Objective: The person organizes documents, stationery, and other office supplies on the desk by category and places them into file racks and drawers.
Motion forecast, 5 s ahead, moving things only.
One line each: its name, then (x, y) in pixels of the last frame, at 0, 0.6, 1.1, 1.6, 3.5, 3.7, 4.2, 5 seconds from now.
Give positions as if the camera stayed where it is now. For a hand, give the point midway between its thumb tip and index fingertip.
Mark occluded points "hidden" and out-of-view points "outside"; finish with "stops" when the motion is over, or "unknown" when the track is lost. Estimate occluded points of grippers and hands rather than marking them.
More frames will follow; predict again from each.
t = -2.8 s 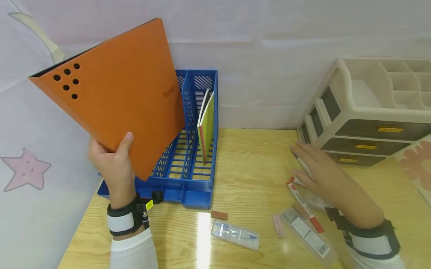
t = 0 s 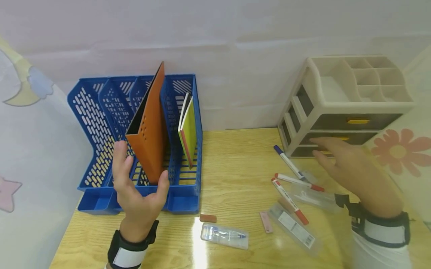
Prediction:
translucent drawer with yellow handle: (356, 122) (356, 122) (356, 122) (355, 121) (370, 145) stops
left hand: (154, 166) (209, 177) (237, 188) (239, 195) (242, 194) (242, 193) (252, 190) (284, 192)
right hand: (318, 147) (346, 132) (367, 124) (369, 120) unknown

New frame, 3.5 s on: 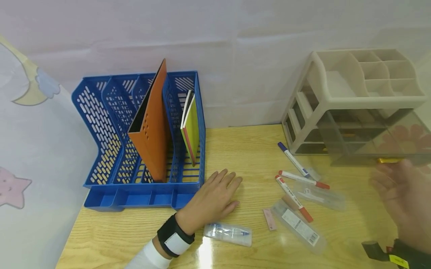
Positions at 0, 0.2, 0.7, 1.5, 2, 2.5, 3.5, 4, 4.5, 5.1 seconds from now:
red-capped white marker: (294, 199) (294, 199) (294, 199) (294, 199) (293, 202) (293, 199) (329, 170) (360, 153) (368, 143) (354, 135)
left hand: (245, 192) (245, 191) (256, 188) (288, 190) (287, 195) (287, 188) (261, 171) (248, 180) (241, 195) (242, 203)

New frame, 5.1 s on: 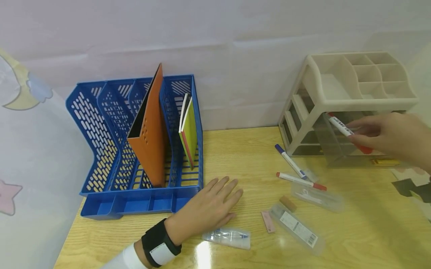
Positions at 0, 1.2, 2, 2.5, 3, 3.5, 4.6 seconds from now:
red-capped white marker: (349, 133) (330, 139) stops
left hand: (243, 204) (236, 196) (244, 183) (255, 182) (266, 184) (276, 185) (275, 188)
right hand: (353, 133) (340, 133) (340, 154) (301, 189) (302, 187) (311, 184) (305, 188)

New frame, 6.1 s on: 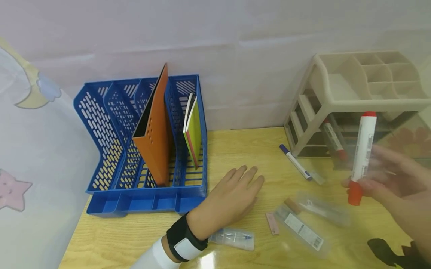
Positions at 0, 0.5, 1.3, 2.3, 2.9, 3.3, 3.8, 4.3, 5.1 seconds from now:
red-capped white marker: (362, 157) (374, 146) (372, 134) (345, 137) (339, 136) stops
left hand: (264, 188) (256, 190) (256, 204) (252, 210) (247, 200) (248, 195) (252, 191) (264, 186) (263, 185)
right hand: (369, 166) (389, 149) (381, 135) (353, 137) (363, 129) (321, 156) (293, 175) (291, 169) (303, 167)

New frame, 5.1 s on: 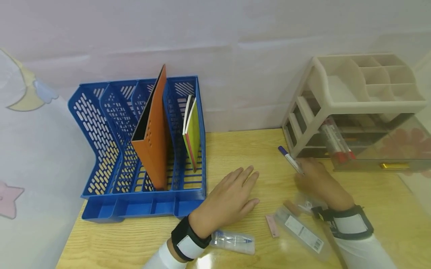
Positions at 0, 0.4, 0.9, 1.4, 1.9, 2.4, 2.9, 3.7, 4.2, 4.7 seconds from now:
blue-capped white marker: (293, 162) (294, 163) (287, 167) (271, 171) (265, 181) (264, 181) (274, 168) (290, 174) (324, 170) (392, 154)
left hand: (263, 188) (263, 189) (263, 189) (257, 180) (255, 178) (253, 183) (254, 175) (272, 189) (261, 186) (252, 193)
right hand: (302, 168) (304, 170) (300, 175) (287, 181) (279, 184) (277, 180) (279, 169) (292, 169) (326, 166) (397, 148)

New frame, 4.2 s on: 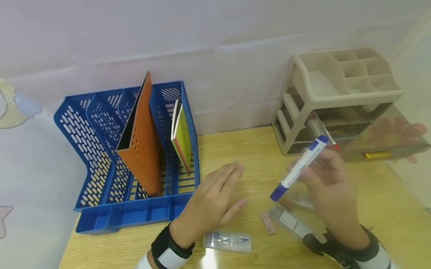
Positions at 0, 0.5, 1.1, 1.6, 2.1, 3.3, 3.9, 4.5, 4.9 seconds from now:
blue-capped white marker: (300, 167) (362, 148) (361, 127) (353, 120) (339, 131) (332, 130) stops
left hand: (250, 184) (243, 192) (238, 204) (237, 211) (237, 210) (245, 207) (258, 211) (260, 217) (261, 224)
right hand: (310, 161) (373, 140) (370, 123) (355, 120) (340, 124) (387, 117) (414, 154) (396, 155) (389, 145)

